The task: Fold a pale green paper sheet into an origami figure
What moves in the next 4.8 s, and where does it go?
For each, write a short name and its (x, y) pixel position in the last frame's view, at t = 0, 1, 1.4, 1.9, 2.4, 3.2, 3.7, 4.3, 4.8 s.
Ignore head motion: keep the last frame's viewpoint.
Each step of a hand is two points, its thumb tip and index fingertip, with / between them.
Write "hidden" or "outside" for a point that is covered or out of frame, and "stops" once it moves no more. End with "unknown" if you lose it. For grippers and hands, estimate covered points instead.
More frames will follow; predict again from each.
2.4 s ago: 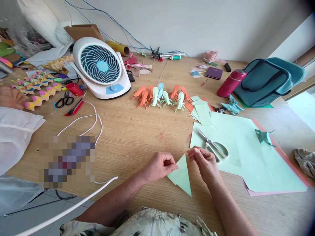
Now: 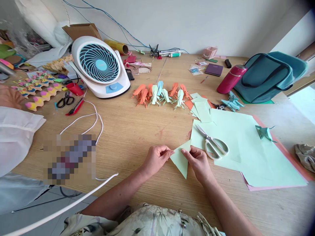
folded pale green paper triangle: (182, 158) (175, 155) (174, 154) (176, 155) (174, 149) (174, 154) (170, 147) (174, 173) (177, 163)
left hand: (175, 151)/(171, 158) (170, 147)/(166, 155) (175, 150)/(169, 155) (176, 156)/(174, 156) (171, 148)/(166, 154) (171, 149)/(166, 156) (166, 143)/(164, 148) (176, 157)/(180, 154) (174, 156)/(172, 160)
right hand: (183, 151)/(185, 157) (180, 152)/(182, 157) (179, 153)/(181, 156) (180, 151)/(181, 158) (186, 148)/(187, 155) (181, 153)/(186, 162) (193, 146)/(192, 149) (178, 161)/(174, 165) (186, 155)/(181, 160)

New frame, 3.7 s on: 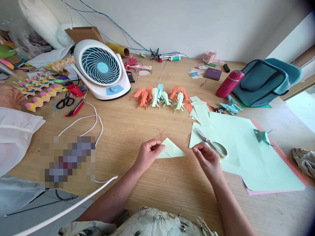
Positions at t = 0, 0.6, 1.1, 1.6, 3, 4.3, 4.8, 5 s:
folded pale green paper triangle: (170, 150) (174, 176) (177, 166) (175, 161) (179, 151) (166, 139) (163, 139) (162, 139)
white-handled scissors: (211, 144) (211, 144) (211, 144) (211, 144) (211, 144) (206, 140) (179, 160) (179, 163)
left hand: (166, 146)/(164, 150) (176, 160)/(180, 157) (174, 159)/(172, 163) (173, 156)/(168, 162) (162, 142)/(163, 145) (172, 140)/(170, 142) (169, 139)/(169, 141) (169, 139)/(169, 141)
right hand: (192, 149)/(191, 152) (178, 164)/(174, 168) (186, 158)/(180, 163) (180, 159)/(184, 166) (186, 151)/(188, 160) (207, 147)/(208, 145) (176, 163)/(177, 171) (176, 165)/(176, 173)

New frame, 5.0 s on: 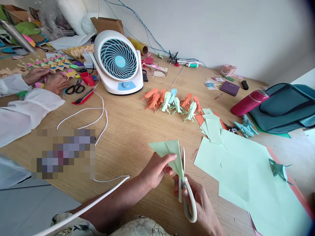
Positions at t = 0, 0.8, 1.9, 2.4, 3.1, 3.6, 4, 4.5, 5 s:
folded pale green paper triangle: (170, 152) (170, 152) (169, 153) (169, 152) (172, 152) (178, 161) (184, 172) (194, 168) (196, 165)
white-handled scissors: (186, 186) (185, 186) (185, 186) (185, 184) (214, 160) (217, 163) (224, 170) stops
left hand: (178, 155)/(177, 156) (178, 155)/(176, 159) (178, 156)/(176, 159) (179, 155)/(176, 158) (181, 156)/(177, 158) (186, 167)/(184, 168) (185, 179)/(183, 180) (184, 172)/(178, 174) (187, 165)/(181, 159)
right hand: (181, 188)/(178, 194) (180, 190)/(175, 187) (180, 189)/(176, 191) (180, 188)/(176, 189) (211, 167)/(215, 164) (215, 167)/(214, 164) (193, 173)/(191, 176) (200, 170)/(197, 177) (199, 171)/(195, 171)

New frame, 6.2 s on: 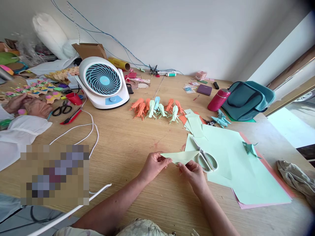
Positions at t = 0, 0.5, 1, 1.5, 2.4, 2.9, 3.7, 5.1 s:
left hand: (173, 160)/(170, 162) (168, 152)/(166, 157) (165, 148)/(165, 154) (171, 156)/(169, 159) (177, 164)/(174, 166) (175, 169)/(177, 169) (177, 169)/(175, 169) (166, 151)/(166, 155)
right hand: (178, 165)/(180, 170) (178, 164)/(180, 167) (178, 163)/(180, 169) (178, 164)/(179, 169) (179, 163)/(179, 169) (177, 166)/(178, 173) (178, 166)/(180, 171) (178, 164)/(174, 167)

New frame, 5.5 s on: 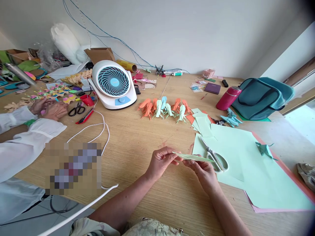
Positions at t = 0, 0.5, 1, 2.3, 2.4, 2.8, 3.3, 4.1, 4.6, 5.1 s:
folded pale green paper triangle: (192, 157) (194, 152) (197, 155) (186, 156) (184, 157) (185, 165) (178, 170) (167, 172) stops
left hand: (179, 154)/(180, 155) (182, 165)/(190, 167) (185, 166)/(186, 161) (176, 154)/(175, 159) (175, 152)/(174, 157) (178, 158)/(174, 161) (173, 160)/(171, 163) (161, 159)/(160, 163) stops
right hand: (191, 161)/(187, 159) (196, 164)/(188, 155) (191, 162)/(193, 170) (197, 158)/(195, 159) (193, 160)/(192, 160) (190, 161)/(190, 165) (181, 164)/(181, 164) (173, 168)/(174, 163) stops

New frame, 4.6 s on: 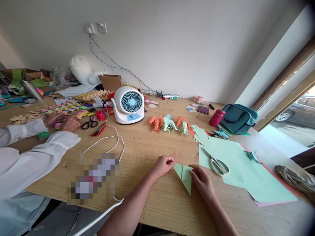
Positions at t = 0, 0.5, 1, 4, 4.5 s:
folded pale green paper triangle: (185, 176) (185, 176) (185, 175) (172, 186) (172, 190)
right hand: (190, 171)/(188, 167) (190, 170)/(188, 167) (190, 170)/(189, 167) (176, 174)/(171, 171) (177, 174)/(171, 172)

